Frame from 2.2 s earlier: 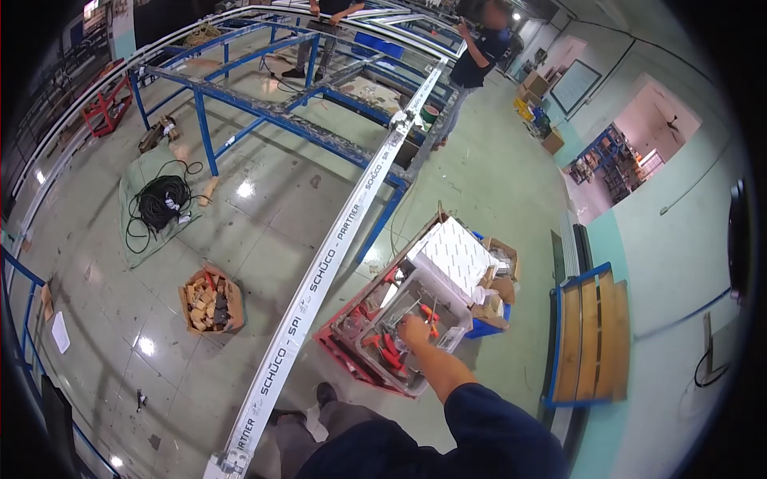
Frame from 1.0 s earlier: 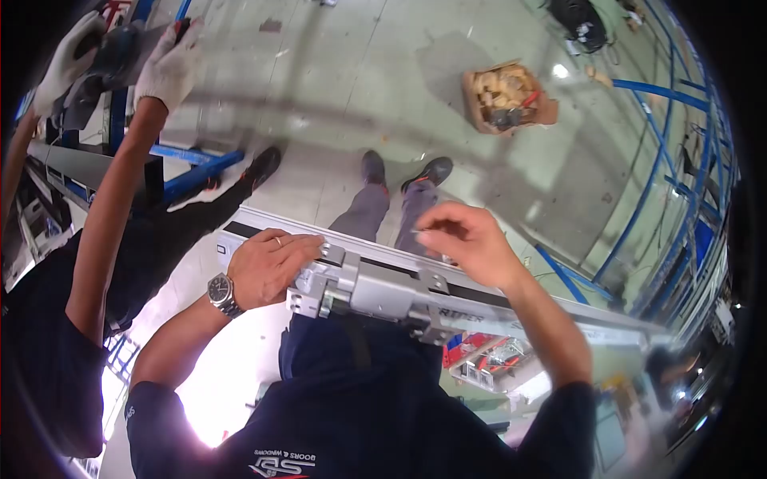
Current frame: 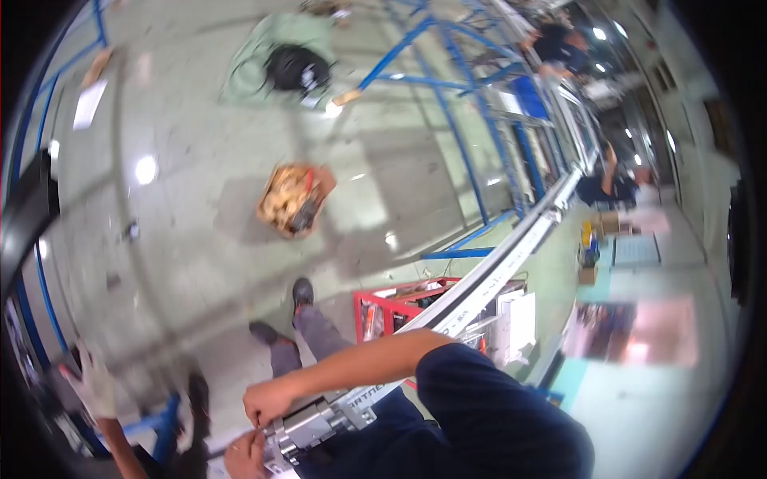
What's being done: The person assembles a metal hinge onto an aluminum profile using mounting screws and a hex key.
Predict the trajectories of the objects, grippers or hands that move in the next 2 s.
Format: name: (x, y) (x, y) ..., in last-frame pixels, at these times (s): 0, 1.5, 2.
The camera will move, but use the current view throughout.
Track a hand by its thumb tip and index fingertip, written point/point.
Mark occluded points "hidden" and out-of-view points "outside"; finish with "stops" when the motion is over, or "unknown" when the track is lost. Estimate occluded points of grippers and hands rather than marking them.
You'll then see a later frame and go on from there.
left hand: (269, 453)/(263, 435) (264, 450)/(248, 430) (273, 456)/(257, 436)

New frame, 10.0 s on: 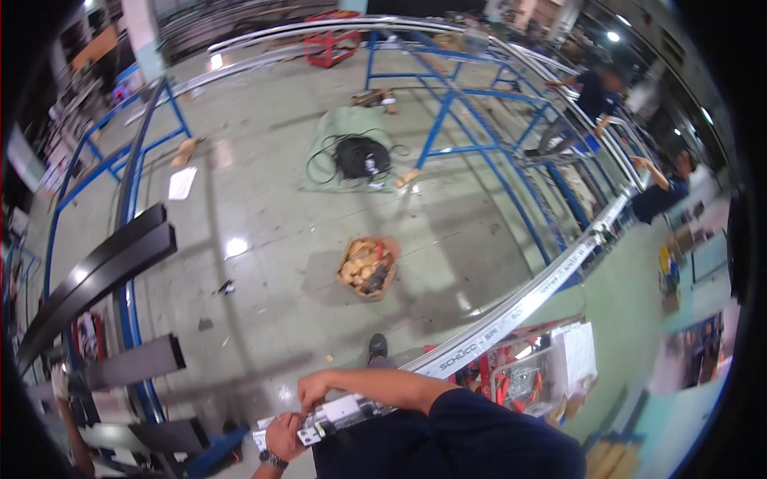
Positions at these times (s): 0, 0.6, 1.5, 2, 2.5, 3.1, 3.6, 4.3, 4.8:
left hand: (314, 438)/(304, 420) (311, 438)/(304, 417) (313, 438)/(305, 417) (308, 436)/(302, 415) (299, 430)/(297, 411) (297, 420)/(297, 411) (303, 420)/(302, 415) (303, 421)/(303, 417) (303, 431)/(301, 417)
right hand: (306, 414)/(309, 410) (306, 411)/(306, 412) (305, 411)/(307, 411) (305, 410)/(309, 409) (302, 407)/(307, 407) (303, 399)/(298, 399) (307, 400)/(301, 397) (307, 404)/(306, 402) (308, 410)/(304, 412)

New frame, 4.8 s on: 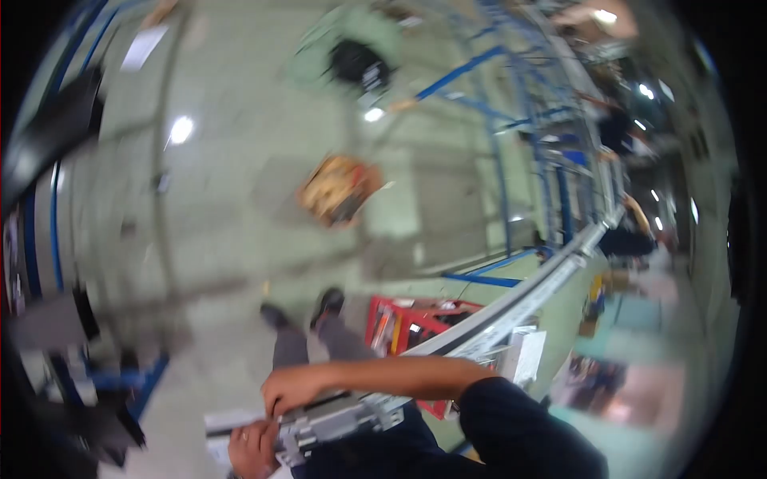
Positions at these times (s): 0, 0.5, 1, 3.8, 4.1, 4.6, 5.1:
left hand: (277, 444)/(274, 429) (292, 452)/(286, 438) (285, 456)/(284, 440) (296, 459)/(291, 443) (297, 460)/(293, 446) (292, 458)/(285, 440) (277, 445)/(261, 423)
right hand: (282, 418)/(273, 417) (276, 414)/(270, 408) (275, 416)/(277, 405) (278, 420)/(279, 408) (271, 414)/(272, 404) (272, 410)/(273, 400) (277, 385)/(280, 376)

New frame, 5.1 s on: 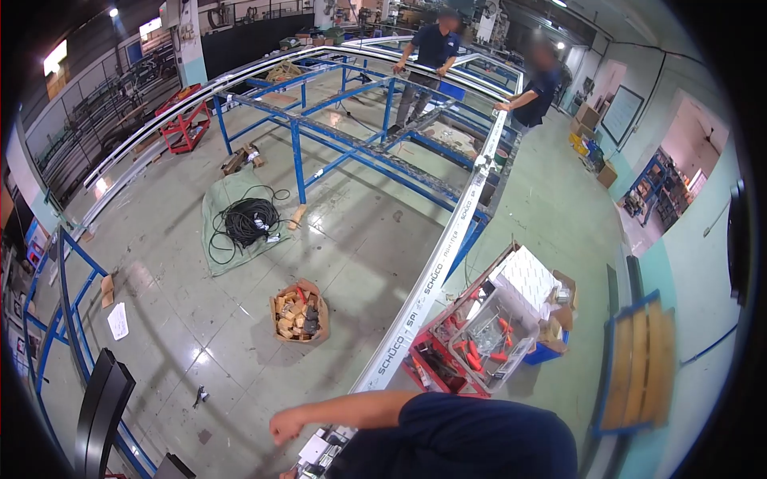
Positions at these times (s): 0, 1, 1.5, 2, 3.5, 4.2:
right hand: (279, 443)/(285, 440) (490, 331)/(489, 327) unknown

